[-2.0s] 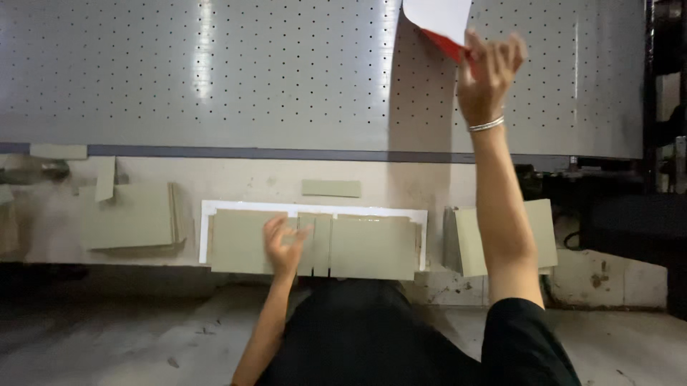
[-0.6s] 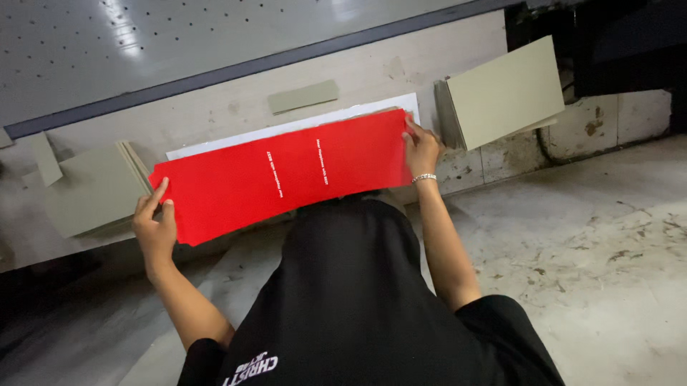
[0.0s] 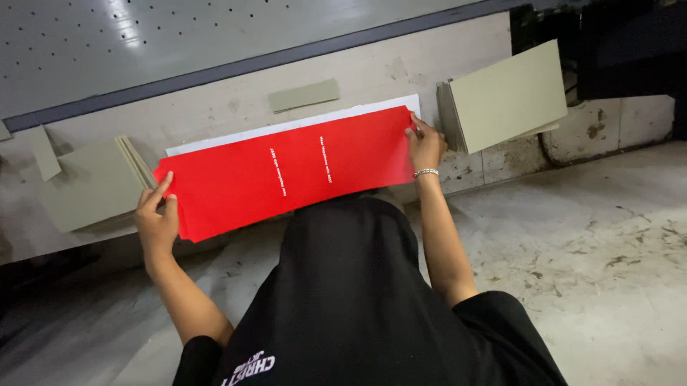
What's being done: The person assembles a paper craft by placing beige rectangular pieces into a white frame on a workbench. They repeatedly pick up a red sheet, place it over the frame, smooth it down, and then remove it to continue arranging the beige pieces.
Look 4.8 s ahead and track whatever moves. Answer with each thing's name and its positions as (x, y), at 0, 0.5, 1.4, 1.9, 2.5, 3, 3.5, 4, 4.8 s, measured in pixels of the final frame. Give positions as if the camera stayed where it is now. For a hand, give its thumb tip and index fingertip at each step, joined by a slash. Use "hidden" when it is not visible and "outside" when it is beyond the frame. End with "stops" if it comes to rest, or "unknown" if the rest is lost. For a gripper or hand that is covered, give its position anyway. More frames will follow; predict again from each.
red cover sheet with white back: (292, 172) (287, 172) (282, 175) (282, 168) (278, 164) (282, 166) (274, 171) (286, 168) (284, 174)
left hand: (171, 199)/(170, 176) (178, 198)/(177, 175) (183, 193)/(181, 165) (200, 179)/(187, 161) (204, 170)/(182, 154) (313, 157)/(295, 134) (224, 157)/(200, 140) (237, 160)/(213, 142) (297, 195)/(309, 184)
right hand: (406, 132)/(409, 117) (403, 129)/(407, 114) (405, 130)/(410, 113) (395, 125)/(400, 109) (340, 126)/(345, 99) (372, 120)/(386, 92) (245, 178)/(235, 153) (375, 130)/(391, 101) (337, 187)/(311, 177)

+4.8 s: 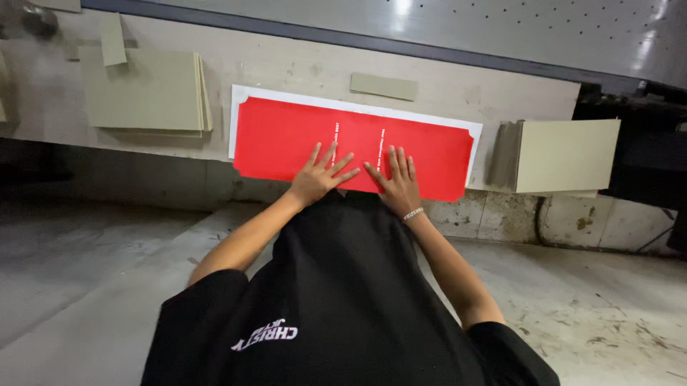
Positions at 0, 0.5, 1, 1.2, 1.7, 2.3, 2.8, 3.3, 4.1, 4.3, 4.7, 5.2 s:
red cover sheet with white back: (354, 148) (371, 108) outside outside stops
beige cardboard panel: (567, 155) (567, 155) (567, 155) (567, 155) (567, 155) (567, 155) (566, 158) (547, 161) (423, 170) (424, 159) (420, 156) (418, 161)
left hand: (342, 176)/(359, 169) (242, 96)/(235, 92) unknown
right hand: (378, 183)/(365, 163) (504, 136)/(509, 130) outside (582, 5)/(568, 16) (468, 177)/(470, 180) (514, 182)/(557, 163) (517, 197)/(534, 176) (503, 182)/(521, 157) (406, 182)/(400, 173) (405, 176)/(397, 165) (402, 175)/(392, 161) (401, 187)/(390, 165)

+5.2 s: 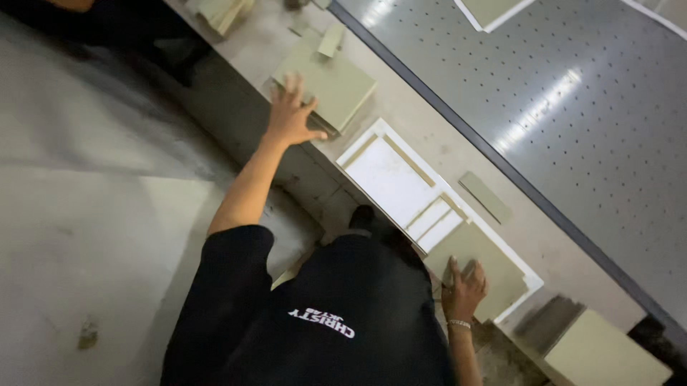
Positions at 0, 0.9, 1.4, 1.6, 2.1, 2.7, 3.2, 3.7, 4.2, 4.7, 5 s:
beige cardboard panel: (324, 80) (378, 155) (377, 191) (383, 186) stops
narrow beige cardboard strip: (485, 197) (485, 197) (485, 197) (485, 197) (485, 197) (502, 204) (446, 232) (441, 230) (440, 229) (434, 232) (434, 232)
narrow beige cardboard strip: hidden hidden hidden hidden hidden (477, 190) (433, 197) (425, 219) (428, 217) (422, 219) (422, 219)
left hand: (326, 132)/(316, 92) (373, 176)/(387, 179) (373, 220)/(387, 224) (376, 215)/(390, 219) (387, 216)/(390, 214) (469, 188)/(487, 172) (431, 210)/(451, 191) (425, 240)/(435, 224) (425, 235)/(438, 220) (427, 231)/(445, 213) (425, 229)/(443, 211)
right hand: (445, 281)/(453, 258) (443, 277)/(451, 255) (442, 280)/(455, 253) (441, 280)/(455, 253) (461, 248)/(477, 231) (498, 224)/(516, 216) (430, 241)/(450, 233) (426, 241)/(444, 231) (424, 237)/(437, 230) (434, 234)/(459, 211) (433, 233)/(460, 211)

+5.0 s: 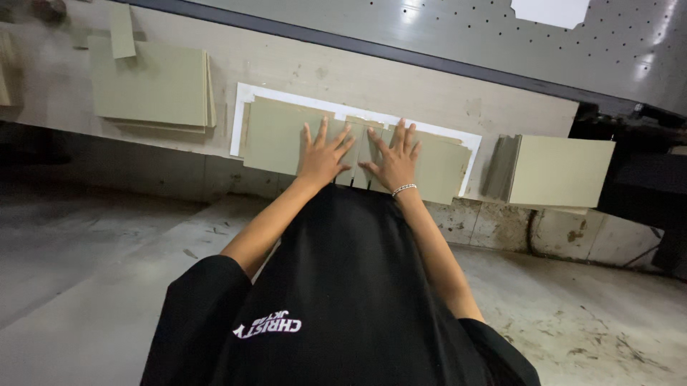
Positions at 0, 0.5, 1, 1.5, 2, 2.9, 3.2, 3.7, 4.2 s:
red cover sheet with white back: (550, 11) (550, 11) (550, 11) (550, 11) (550, 11) outside (589, 18) (487, 121) (391, 169)
left hand: (351, 166)/(355, 139) (345, 154)/(344, 129) (336, 152)/(332, 126) (299, 141)/(286, 123) (300, 153)/(283, 137) (325, 121)/(314, 110) (294, 40)/(284, 33) (259, 62)/(263, 51) (236, 124)/(247, 108)
right hand: (361, 164)/(370, 129) (378, 158)/(396, 126) (408, 180)/(425, 164) (426, 165)/(450, 154) (428, 78)/(446, 58) outside (609, 15)/(667, 8) (607, 119)/(616, 113) (456, 177)/(463, 165)

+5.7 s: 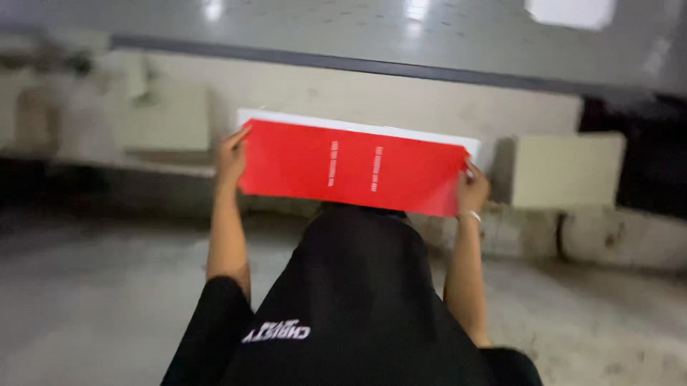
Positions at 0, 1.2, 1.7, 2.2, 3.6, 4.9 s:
red cover sheet with white back: (354, 166) (344, 169) (344, 162) (347, 160) (342, 165) (349, 148)
left hand: (244, 138)/(248, 126) (240, 144)/(248, 130) (259, 140)/(251, 122) (262, 142)/(253, 124) (276, 141)/(270, 120) (239, 146)/(244, 136)
right hand: (459, 172)/(465, 159) (458, 173)/(465, 159) (345, 158)/(356, 137) (416, 151)/(434, 129) (377, 164)/(391, 138) (480, 174)/(480, 165)

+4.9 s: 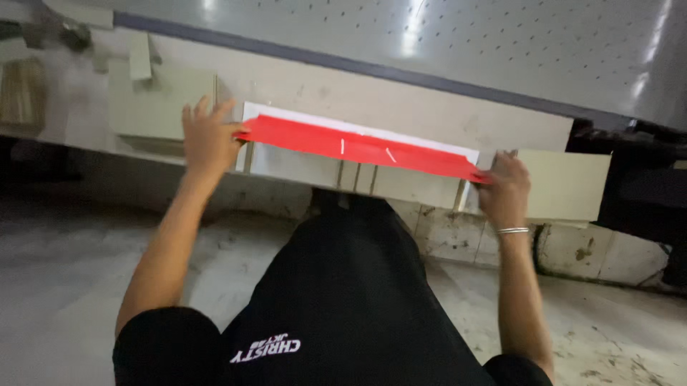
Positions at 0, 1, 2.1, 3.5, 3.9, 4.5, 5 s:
red cover sheet with white back: (363, 149) outside outside outside outside hidden hidden
beige cardboard panel: (560, 186) (560, 186) (508, 193) (417, 176) stops
beige cardboard panel: (161, 101) (161, 101) (161, 101) (161, 101) (167, 104) (281, 156) (295, 156)
left hand: (245, 140)/(252, 130) (313, 131)/(299, 116) (341, 166)/(337, 163) (237, 141)/(236, 140) (185, 152)/(171, 114) (297, 183)/(307, 173) (313, 190)/(327, 177)
right hand: (480, 183)/(481, 174) (440, 154)/(438, 154) (489, 211)/(487, 200) (393, 201)/(384, 188) (396, 219)/(417, 177) (407, 193)/(449, 158) (414, 203)/(451, 175)

